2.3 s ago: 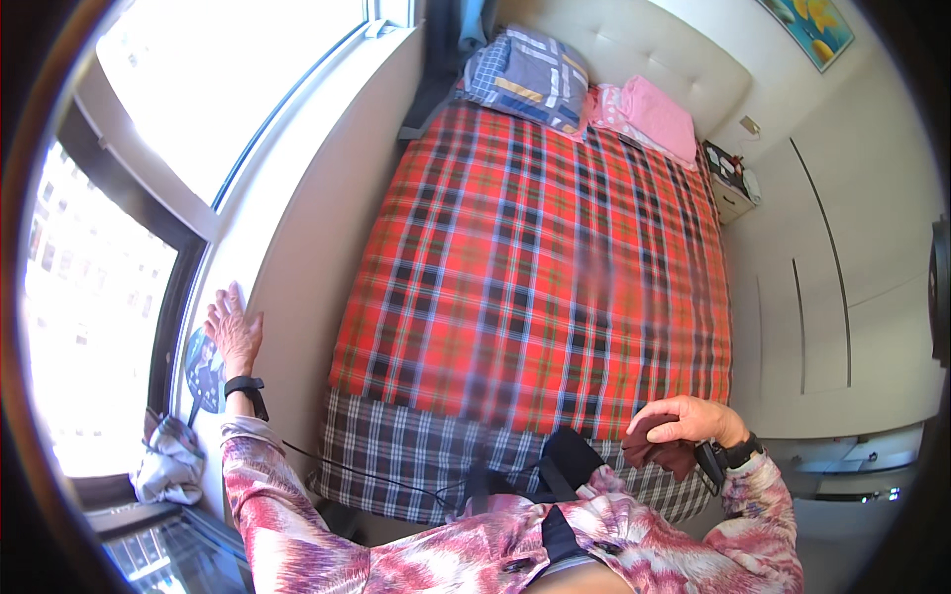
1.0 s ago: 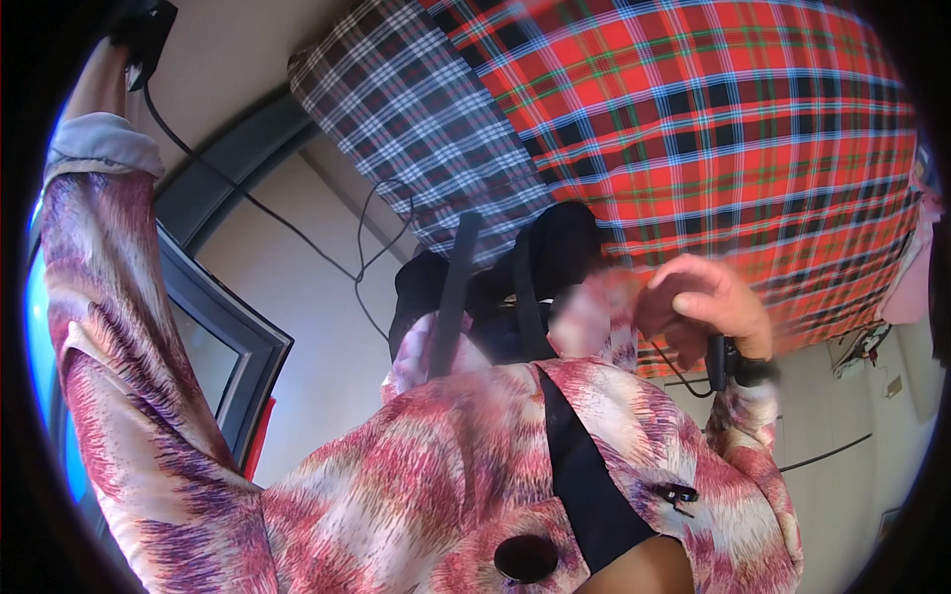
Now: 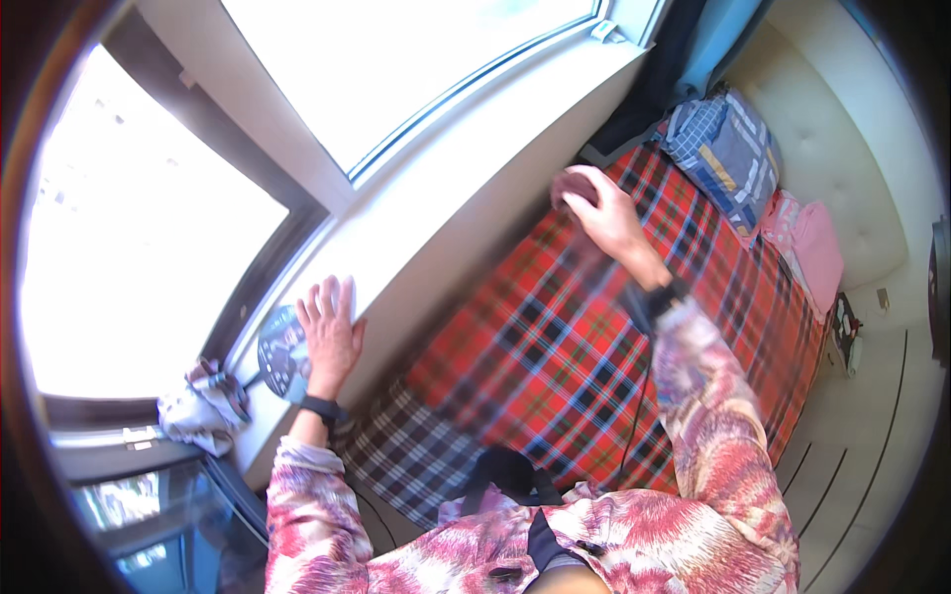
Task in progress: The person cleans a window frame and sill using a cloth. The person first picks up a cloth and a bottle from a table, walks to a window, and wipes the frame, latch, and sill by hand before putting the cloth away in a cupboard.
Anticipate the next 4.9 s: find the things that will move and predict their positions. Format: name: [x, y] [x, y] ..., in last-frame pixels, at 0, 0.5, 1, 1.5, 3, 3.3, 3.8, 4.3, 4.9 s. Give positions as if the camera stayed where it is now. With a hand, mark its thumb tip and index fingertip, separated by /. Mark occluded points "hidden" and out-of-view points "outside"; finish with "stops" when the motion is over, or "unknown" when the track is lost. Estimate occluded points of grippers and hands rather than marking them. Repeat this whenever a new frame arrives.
dark brown cloth: [572, 190] [467, 156] [464, 155] [631, 54] [609, 44] [581, 62] [585, 47] [552, 90] [491, 135]
left hand: [359, 322]/[347, 278] [359, 328]/[347, 283] [376, 317]/[352, 264] [384, 302]/[360, 245] [384, 303]/[360, 249] [387, 296]/[361, 247] [396, 295]/[371, 245] [410, 283]/[384, 227] [419, 259]/[388, 224]
right hand: [573, 194]/[574, 172] [480, 164]/[473, 157] [483, 155]/[474, 146] [631, 63]/[633, 54] [610, 52]/[614, 47] [580, 68]/[587, 58] [586, 55]/[589, 46] [513, 95]/[533, 72] [455, 148]/[466, 115]

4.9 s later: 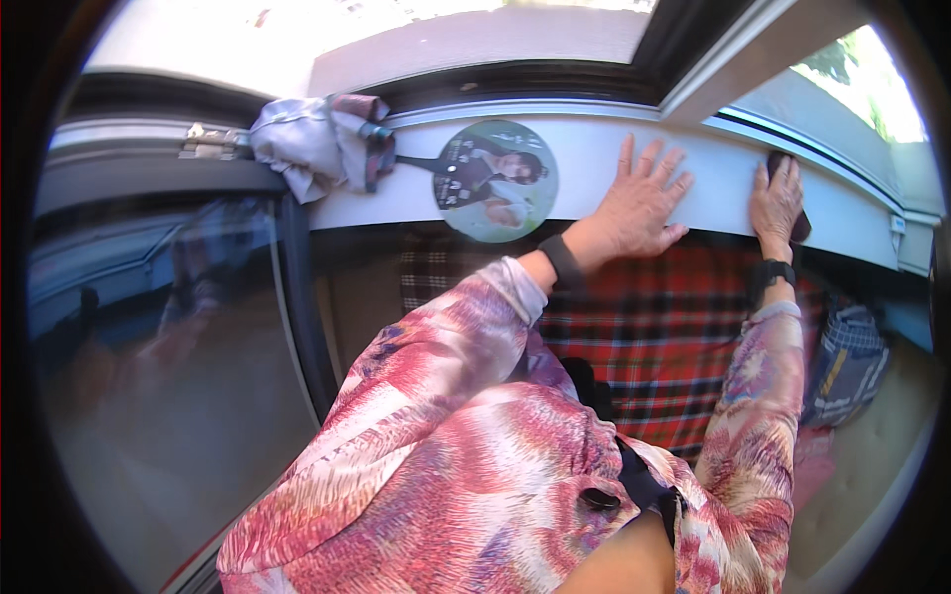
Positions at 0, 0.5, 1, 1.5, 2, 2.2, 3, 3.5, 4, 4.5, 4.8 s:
dark brown cloth: [788, 193] [789, 189] [790, 186] [789, 190] [579, 165] [489, 166] [372, 185] [523, 145] [743, 182] [813, 204] [831, 208]
round printed hand fan: [493, 180] [494, 175] [492, 168] [470, 131] [326, 77] [324, 76] [392, 30] [464, 112] [473, 145] [477, 142] [497, 145]
left hand: [675, 228]/[684, 174] [418, 164]/[437, 133] [405, 158]/[413, 147] [385, 138]/[386, 129] [346, 110]/[339, 114] [342, 104]/[338, 107] [353, 104]/[352, 100] [373, 128]/[374, 115] [388, 177]/[392, 163] [382, 161]/[387, 139] [470, 214]/[489, 184]

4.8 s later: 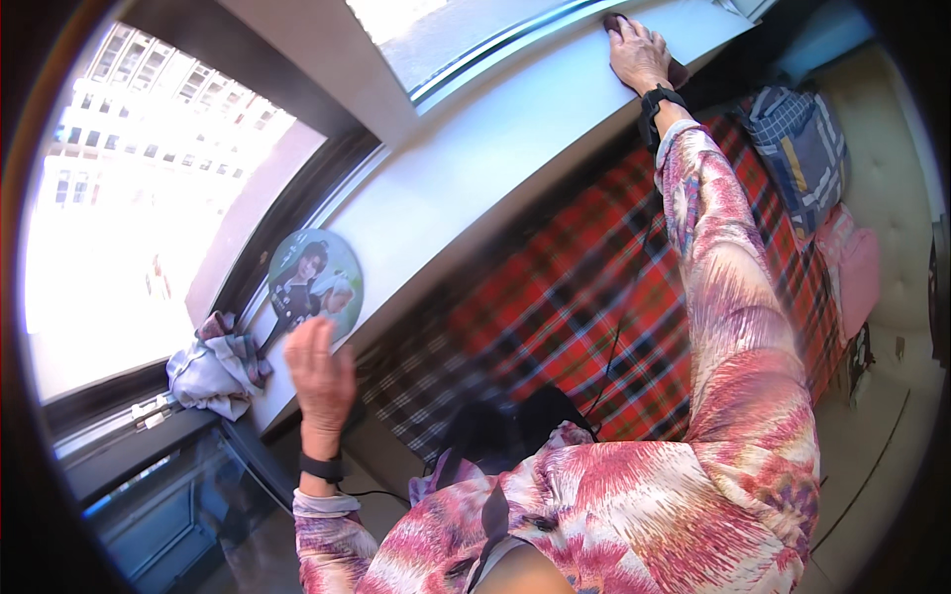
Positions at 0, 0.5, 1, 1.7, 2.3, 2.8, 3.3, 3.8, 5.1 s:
dark brown cloth: [643, 44] [673, 25] [686, 21] [686, 11] [649, 34] [494, 136] [494, 185] [532, 176] [550, 390]
left hand: [339, 349]/[325, 320] [393, 310]/[393, 269] [390, 308]/[392, 261] [392, 316]/[394, 272] [401, 303]/[398, 257] [417, 293]/[408, 241] [418, 284]/[411, 236] [396, 302]/[381, 269] [332, 351]/[285, 339]

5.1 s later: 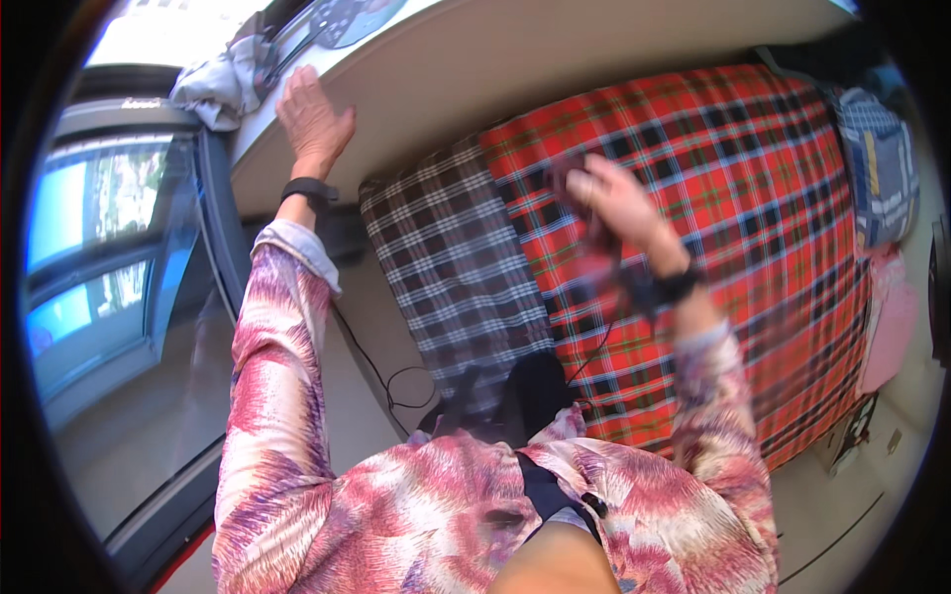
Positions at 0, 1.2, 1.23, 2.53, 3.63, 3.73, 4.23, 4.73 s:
dark brown cloth: [580, 196] [518, 538] [516, 541] [476, 575] outside outside outside outside
left hand: [346, 105]/[305, 66] [343, 68]/[330, 30] [342, 66]/[335, 33] [530, 557]/[538, 554] outside outside outside outside
right hand: [568, 179]/[560, 176] [536, 540]/[531, 526] [535, 541]/[531, 527] [481, 585]/[487, 580] outside outside outside outside

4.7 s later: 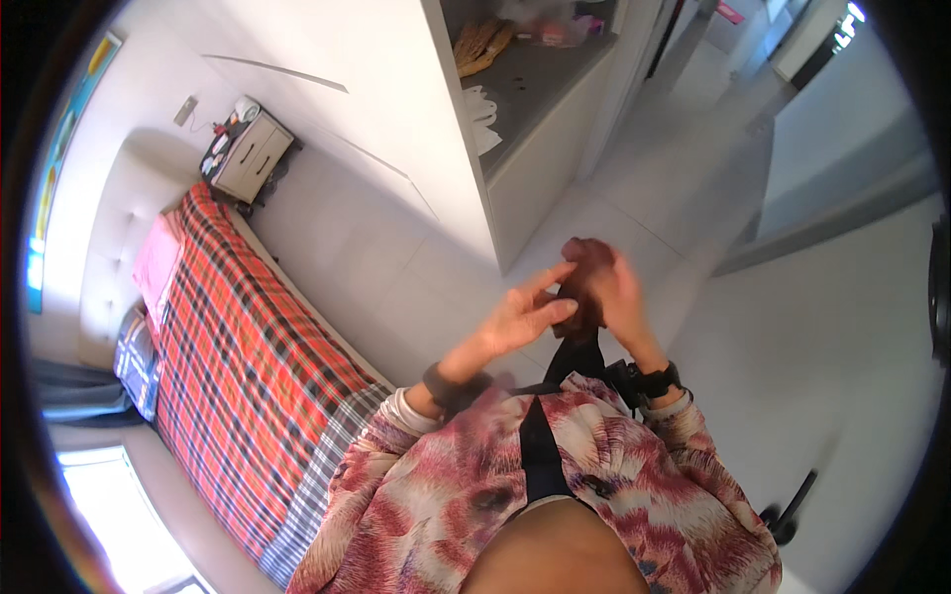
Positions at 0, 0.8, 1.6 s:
dark brown cloth: [584, 285] [610, 178] [495, 145]
stack of white paper pieces: [480, 119] [452, 124] [436, 109]
left hand: [564, 301]/[566, 271] [480, 180]/[468, 139] [428, 134]/[423, 128]
right hand: [593, 272]/[588, 243] [611, 158]/[594, 154] [483, 165]/[464, 151]

